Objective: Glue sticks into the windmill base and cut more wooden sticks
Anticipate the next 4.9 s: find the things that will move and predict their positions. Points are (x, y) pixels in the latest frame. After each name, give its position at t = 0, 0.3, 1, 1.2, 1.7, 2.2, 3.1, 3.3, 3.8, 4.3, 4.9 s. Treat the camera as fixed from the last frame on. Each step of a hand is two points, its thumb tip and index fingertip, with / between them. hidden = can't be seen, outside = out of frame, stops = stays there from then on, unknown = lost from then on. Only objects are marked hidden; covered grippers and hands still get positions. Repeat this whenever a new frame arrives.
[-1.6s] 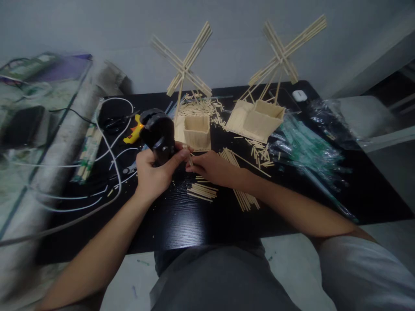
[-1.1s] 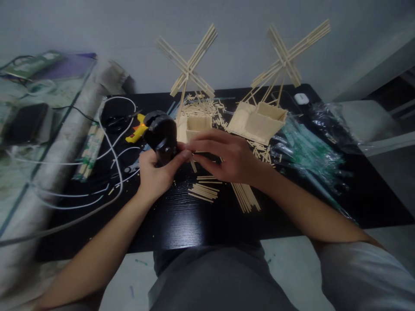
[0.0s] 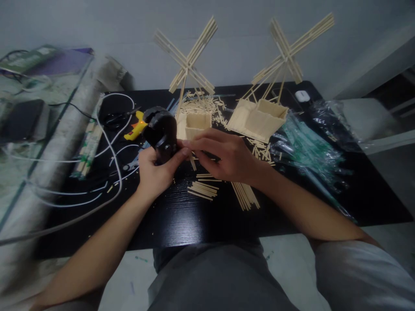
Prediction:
black pruning shears: (162, 138) (163, 137) (171, 144) (171, 144) (181, 147) (186, 148) (186, 150) (185, 148) (180, 139) (186, 141) (188, 144)
thin wooden stick: (193, 161) (192, 161) (192, 161) (192, 161) (180, 168) (174, 182) (180, 183) stops
thin wooden stick: (195, 161) (194, 161) (194, 161) (194, 161) (182, 168) (176, 182) (183, 182) stops
left hand: (188, 149)/(186, 149) (188, 149)/(185, 148) (189, 153)/(185, 156) (190, 153)/(187, 156) (189, 157)/(184, 155) (186, 165)/(182, 166) (186, 168)/(178, 170) (186, 164)/(178, 167) (182, 149)/(176, 154) (183, 152)/(180, 147) (186, 155)/(179, 153)
right hand: (200, 151)/(183, 148) (200, 151)/(182, 147) (200, 151)/(183, 147) (200, 150)/(185, 148) (217, 132)/(214, 131) (225, 157)/(224, 156) (221, 160)/(222, 157) (219, 154)/(223, 155) (209, 145)/(207, 142) (192, 139)/(194, 143) (193, 139)/(199, 149)

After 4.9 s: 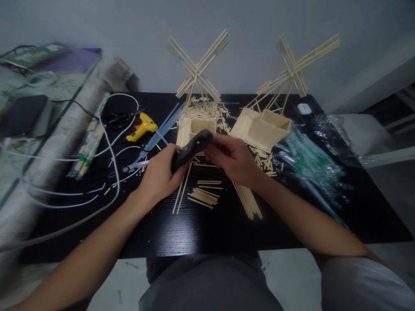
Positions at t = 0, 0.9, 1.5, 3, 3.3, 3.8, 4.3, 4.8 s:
left hand: (189, 161)/(182, 158) (181, 163)/(179, 162) (181, 163)/(179, 162) (180, 165)/(179, 163) (181, 164)/(183, 161) (180, 164)/(183, 162) (178, 166)/(176, 166) (179, 164)/(178, 162)
right hand: (200, 146)/(205, 156) (201, 144)/(205, 160) (199, 148)/(206, 161) (202, 149)/(204, 162) (200, 150)/(202, 163) (200, 152)/(204, 164) (200, 148)/(204, 163) (196, 152)/(200, 155)

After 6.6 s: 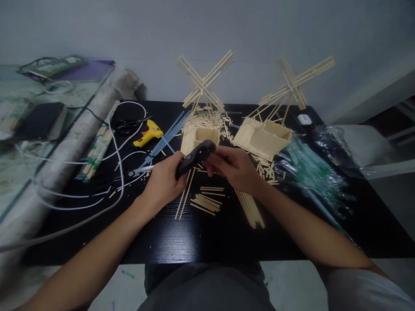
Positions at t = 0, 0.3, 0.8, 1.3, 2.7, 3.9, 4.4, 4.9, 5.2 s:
black pruning shears: (195, 158) (189, 152) (177, 155) (174, 151) (154, 137) (166, 138) (168, 139) (146, 137) (148, 139)
thin wooden stick: (187, 194) (187, 194) (187, 194) (187, 194) (187, 194) (183, 180) (203, 170) stops
thin wooden stick: hidden hidden (207, 166) (204, 184) (177, 175) (181, 176) (184, 178) (190, 162) (185, 163)
left hand: (184, 170)/(183, 171) (191, 167)/(185, 172) (189, 162)/(192, 167) (190, 158)/(180, 171) (176, 152)/(172, 159) (183, 154)/(177, 159) (184, 154)/(179, 157) (170, 143)/(168, 146) (169, 142)/(168, 144)
right hand: (206, 155)/(206, 168) (205, 156)/(203, 165) (206, 156)/(197, 150) (211, 147)/(217, 147) (195, 184)/(188, 180) (199, 170)/(198, 172) (205, 158)/(209, 144) (212, 144)/(210, 143) (215, 140)/(212, 138)

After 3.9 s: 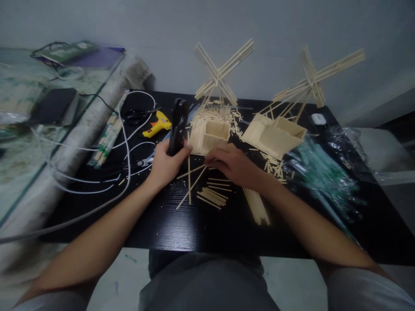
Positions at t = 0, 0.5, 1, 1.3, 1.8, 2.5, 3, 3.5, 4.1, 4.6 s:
black pruning shears: (176, 130) (178, 130) (158, 126) (159, 129) (170, 122) (215, 136) (214, 141) (207, 132) (206, 136) (202, 134)
thin wooden stick: (193, 172) (217, 162) (214, 162) (215, 164) (226, 160) (223, 165) (218, 163) stops
thin wooden stick: (189, 168) (193, 170) (200, 155) (194, 155) (199, 155) (218, 163) (214, 163) stops
left hand: (192, 147)/(186, 151) (194, 147)/(189, 149) (182, 134)/(179, 138) (179, 133)/(178, 136) (198, 140)/(193, 140) (216, 150)/(214, 146) (217, 155)/(214, 151) (218, 153)/(211, 151) (217, 156)/(209, 154) (214, 155)/(208, 154)
right hand: (208, 164)/(206, 165) (218, 150)/(221, 137) (226, 137)/(223, 136) (228, 134)/(225, 132) (221, 145)/(225, 141) (214, 156)/(217, 146) (209, 170)/(211, 171) (208, 172)/(209, 173) (207, 172)/(208, 175) (206, 168)/(207, 166)

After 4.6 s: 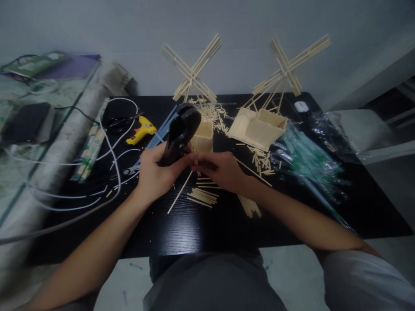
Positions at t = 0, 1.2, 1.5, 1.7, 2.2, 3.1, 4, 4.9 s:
black pruning shears: (180, 136) (177, 138) (168, 131) (163, 140) (175, 154) (177, 157) (180, 149) (185, 156)
thin wooden stick: (196, 162) (197, 164) (197, 162) (196, 159) (195, 163) (196, 165) (212, 169) (198, 158)
left hand: (194, 155)/(189, 155) (196, 155)/(192, 154) (192, 152)/(188, 148) (172, 156)/(171, 151) (161, 167)/(162, 146) (147, 171)/(158, 165) (176, 157)/(174, 166) (182, 163)/(178, 170)
right hand: (192, 169)/(192, 167) (195, 172)/(197, 176) (194, 172)/(196, 175) (194, 172)/(195, 175) (193, 171)/(196, 175) (193, 172)/(195, 175) (216, 172)/(215, 172) (196, 157)/(194, 164)

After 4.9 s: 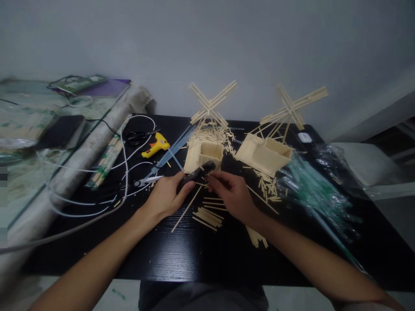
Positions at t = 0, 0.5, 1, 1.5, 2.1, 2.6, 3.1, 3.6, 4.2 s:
black pruning shears: (196, 175) (194, 180) (194, 182) (195, 180) (192, 187) (197, 185) (199, 181) (184, 168) (195, 178)
thin wooden stick: (209, 178) (208, 182) (219, 201) (215, 192) (216, 206) (221, 212) (224, 218) (216, 225) (218, 218)
left hand: (193, 181)/(187, 187) (192, 187)/(189, 188) (191, 190)/(184, 194) (192, 187)/(190, 184) (189, 195)/(188, 193) (192, 189)/(185, 197) (191, 185)/(179, 199) (195, 180)/(191, 186) (186, 188)/(182, 193)
right hand: (207, 178)/(205, 184) (207, 182)/(208, 192) (209, 187)/(210, 197) (206, 181)/(208, 195) (207, 192)/(209, 206) (209, 198)/(205, 173) (212, 196)/(204, 173) (201, 206)/(194, 180) (204, 196)/(206, 184)

